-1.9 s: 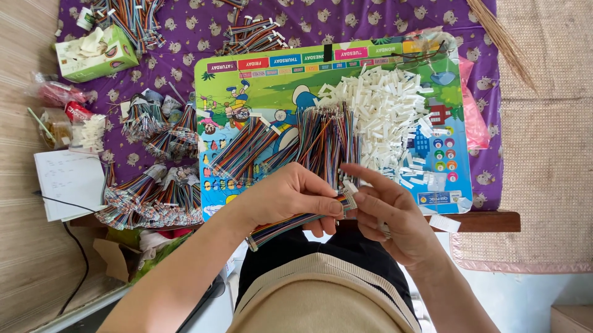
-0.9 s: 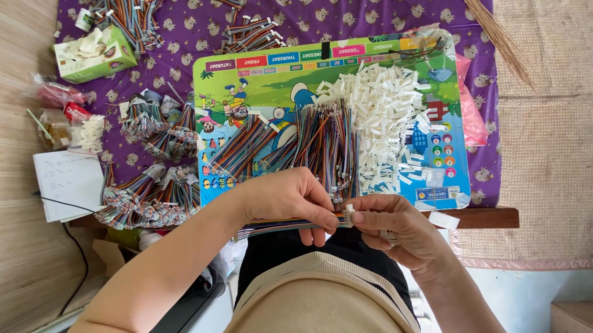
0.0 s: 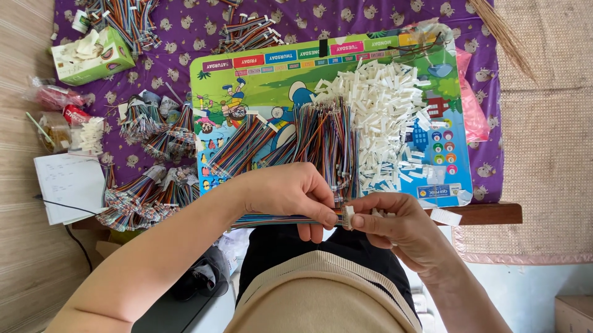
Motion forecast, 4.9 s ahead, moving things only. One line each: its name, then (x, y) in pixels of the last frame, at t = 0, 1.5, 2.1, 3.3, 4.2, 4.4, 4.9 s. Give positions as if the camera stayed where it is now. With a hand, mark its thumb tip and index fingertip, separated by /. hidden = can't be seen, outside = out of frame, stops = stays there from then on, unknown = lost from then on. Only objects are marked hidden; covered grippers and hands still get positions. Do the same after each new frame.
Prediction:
multicolored ribbon cable: (285, 219) (290, 213) (288, 213) (249, 163) stops
multicolored ribbon cable: hidden hidden hidden (374, 201) (331, 155) (329, 162) (332, 215)
white plastic connector: (348, 217) (345, 205) (338, 202) (270, 141) stops
left hand: (334, 223)/(337, 231) (337, 212)/(323, 228) (330, 205)/(334, 218) (361, 188)/(370, 206) (357, 189)/(369, 189) (326, 145)/(338, 141) (360, 199)/(367, 196)
right hand: (352, 223)/(346, 209) (345, 212)/(345, 203) (340, 206)/(339, 200) (383, 194)/(386, 205) (352, 210)/(371, 233) (350, 216)/(353, 238) (377, 162)/(378, 211)

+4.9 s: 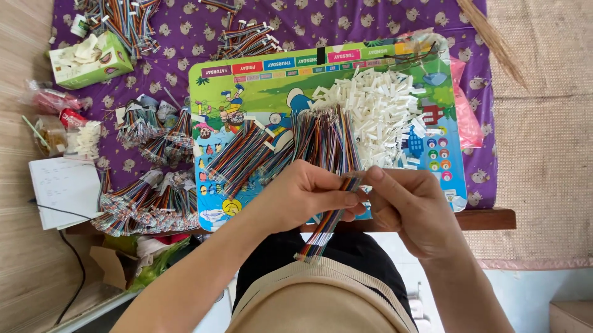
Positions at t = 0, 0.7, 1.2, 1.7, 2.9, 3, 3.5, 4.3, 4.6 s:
multicolored ribbon cable: (330, 218) (324, 223) (322, 224) (320, 224) (308, 221) (307, 220) (295, 226) (296, 227) (287, 224)
white plastic connector: hidden hidden hidden hidden hidden hidden (345, 186) (344, 215) (346, 217)
left hand: (358, 203)/(365, 199) (348, 207)/(357, 205) (351, 205)/(355, 206) (350, 208)/(356, 206) (346, 194)/(353, 198) (345, 191)/(351, 196) (335, 209)/(340, 208) (338, 224)/(340, 227) (333, 224)/(333, 227)
right hand: (374, 166)/(375, 215) (374, 160)/(343, 181) (371, 168)/(359, 199) (372, 171)/(362, 207) (365, 164)/(346, 195) (382, 162)/(343, 171) (351, 188)/(340, 174) (349, 219)/(339, 209) (355, 221)/(344, 206)

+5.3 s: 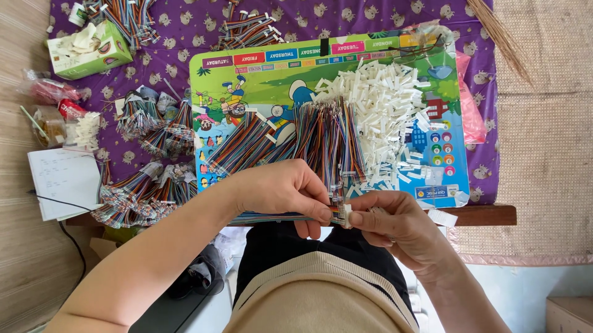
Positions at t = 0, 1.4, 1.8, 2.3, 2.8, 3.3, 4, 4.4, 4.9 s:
multicolored ribbon cable: (283, 217) (289, 217) (288, 213) (294, 209) (295, 213) (267, 181) (245, 149) stops
multicolored ribbon cable: hidden hidden hidden hidden hidden hidden (364, 131) (358, 134) (322, 193)
white plastic connector: (347, 216) (342, 209) (340, 208) (342, 202) (343, 208) (309, 167) (268, 125) stops
left hand: (330, 219)/(334, 225) (333, 218)/(319, 227) (327, 213)/(312, 230) (330, 209)/(321, 221) (327, 211)/(319, 222) (299, 177)/(299, 182) (360, 168)/(368, 169) (366, 173)/(370, 179) (351, 161)/(356, 167)
right hand: (352, 221)/(342, 208) (340, 215)/(341, 210) (336, 214)/(339, 212) (343, 207)/(342, 202) (342, 216)/(341, 210) (363, 188)/(360, 189) (376, 170)/(369, 174) (351, 195)/(350, 205) (369, 182)/(357, 192)

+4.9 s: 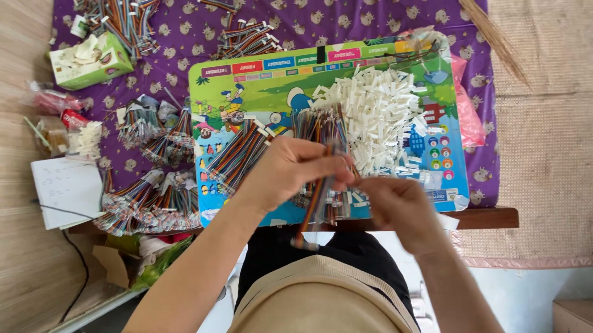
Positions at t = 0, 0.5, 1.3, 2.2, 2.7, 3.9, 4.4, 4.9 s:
multicolored ribbon cable: (319, 196) (322, 215) (309, 210) (296, 223) (288, 223) (284, 224) (283, 226) (285, 228)
white plastic connector: hidden hidden hidden (348, 204) (347, 210) (344, 217) stops
left hand: (346, 164)/(352, 170) (352, 199)/(353, 200) (344, 180)/(347, 187) (339, 214)/(341, 215) (334, 219)/(333, 224) (330, 224)/(334, 227) (331, 223)/(335, 227) (336, 224)/(336, 229)
right hand: (367, 185)/(355, 195) (346, 155)/(336, 179) (367, 154)/(342, 167) (350, 208)/(345, 202) (356, 211)/(345, 201) (349, 220)/(342, 211) stops

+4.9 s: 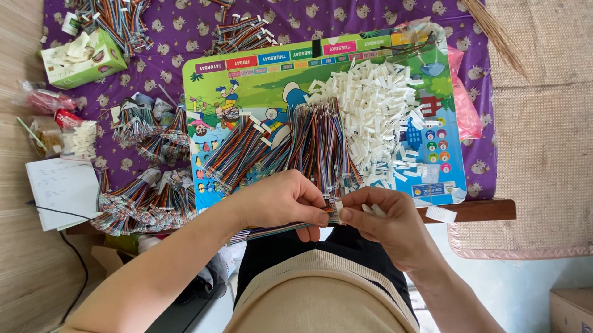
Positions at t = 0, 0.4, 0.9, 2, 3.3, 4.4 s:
multicolored ribbon cable: (280, 228) (286, 228) (294, 251) (282, 188) (240, 154) hidden
multicolored ribbon cable: hidden hidden hidden hidden (346, 146) (315, 157)
white plastic connector: (339, 212) (339, 209) (342, 242) (324, 175) hidden hidden
left hand: (330, 222)/(331, 227) (331, 218)/(322, 232) (333, 239)/(322, 253) (314, 182)/(300, 196) (340, 172)/(340, 178) (299, 109)/(313, 106)
right hand: (342, 216)/(340, 209) (341, 212)/(341, 209) (345, 243)/(346, 234) (325, 177)/(323, 173) (354, 172)/(351, 177) (336, 198)/(351, 213)

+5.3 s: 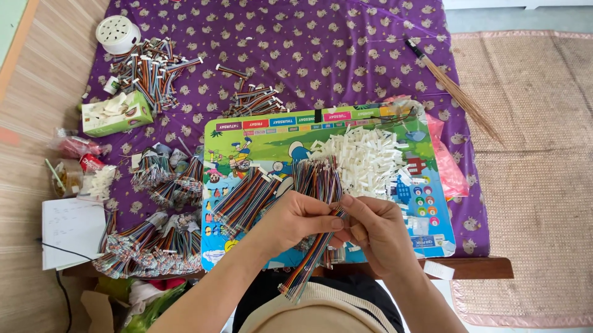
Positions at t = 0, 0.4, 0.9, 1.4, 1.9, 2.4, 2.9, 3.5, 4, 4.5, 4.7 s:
multicolored ribbon cable: (313, 253) (310, 256) (308, 253) (308, 252) (302, 246) (305, 242) (294, 238) (302, 250) (298, 248) (294, 250) (294, 251)
white plastic connector: hidden hidden hidden hidden hidden hidden (332, 204) (333, 218) (339, 227) (337, 229) (342, 232)
left hand: (342, 224)/(345, 229) (340, 227)/(348, 225) (336, 223)/(342, 225) (334, 222)/(341, 225) (337, 217)/(338, 221) (337, 215)/(335, 227) (326, 208)/(333, 213) (336, 233)/(343, 236) (332, 231)/(340, 233) stops
right hand: (346, 198)/(335, 214) (345, 200)/(343, 223) (352, 198)/(333, 219) (353, 201)/(357, 239) (344, 195)/(356, 225) (334, 200)/(327, 205) (357, 208)/(343, 197) (339, 208)/(331, 205) (336, 215)/(330, 209) (338, 229)/(329, 220) (341, 231)/(330, 223)

